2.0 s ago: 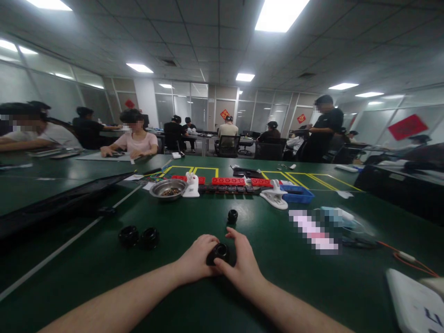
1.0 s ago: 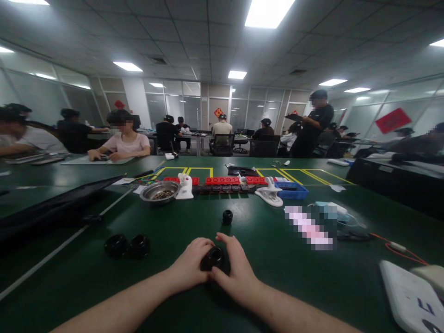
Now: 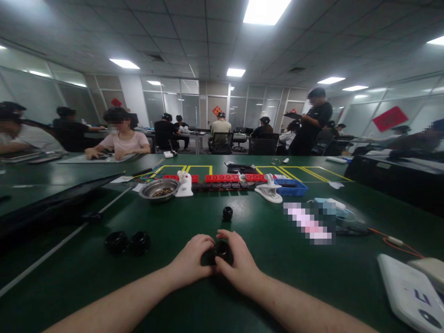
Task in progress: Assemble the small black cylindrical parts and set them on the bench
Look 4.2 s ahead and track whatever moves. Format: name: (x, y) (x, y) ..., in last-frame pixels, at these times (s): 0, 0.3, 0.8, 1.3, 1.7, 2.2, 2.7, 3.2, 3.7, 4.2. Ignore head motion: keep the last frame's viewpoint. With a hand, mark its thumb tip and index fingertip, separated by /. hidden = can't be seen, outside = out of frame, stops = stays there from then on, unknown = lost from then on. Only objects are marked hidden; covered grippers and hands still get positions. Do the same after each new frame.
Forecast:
left hand: (218, 270)/(219, 254) (215, 269)/(222, 246) (217, 269)/(222, 249) (217, 269)/(220, 252) (218, 270)/(217, 249) (214, 267)/(220, 253) (214, 268)/(221, 252) (216, 267)/(221, 251) (216, 271)/(220, 248) (215, 272)/(218, 252)
right hand: (222, 259)/(218, 234) (217, 261)/(217, 236) (220, 260)/(218, 234) (220, 260)/(219, 234) (217, 262)/(219, 234) (219, 261)/(220, 233) (220, 261)/(220, 233) (222, 263)/(218, 234) (219, 264)/(216, 234) (219, 268)/(215, 235)

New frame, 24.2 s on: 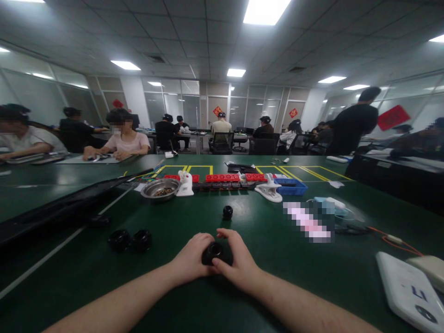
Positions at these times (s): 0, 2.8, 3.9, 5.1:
black cylindrical part: (216, 253) (92, 264) stops
black cylindrical part: (228, 213) (228, 213) (218, 258) (219, 259)
right hand: (219, 260)/(218, 232) (217, 209)/(223, 195) (225, 261)/(221, 237) (227, 263)/(223, 237)

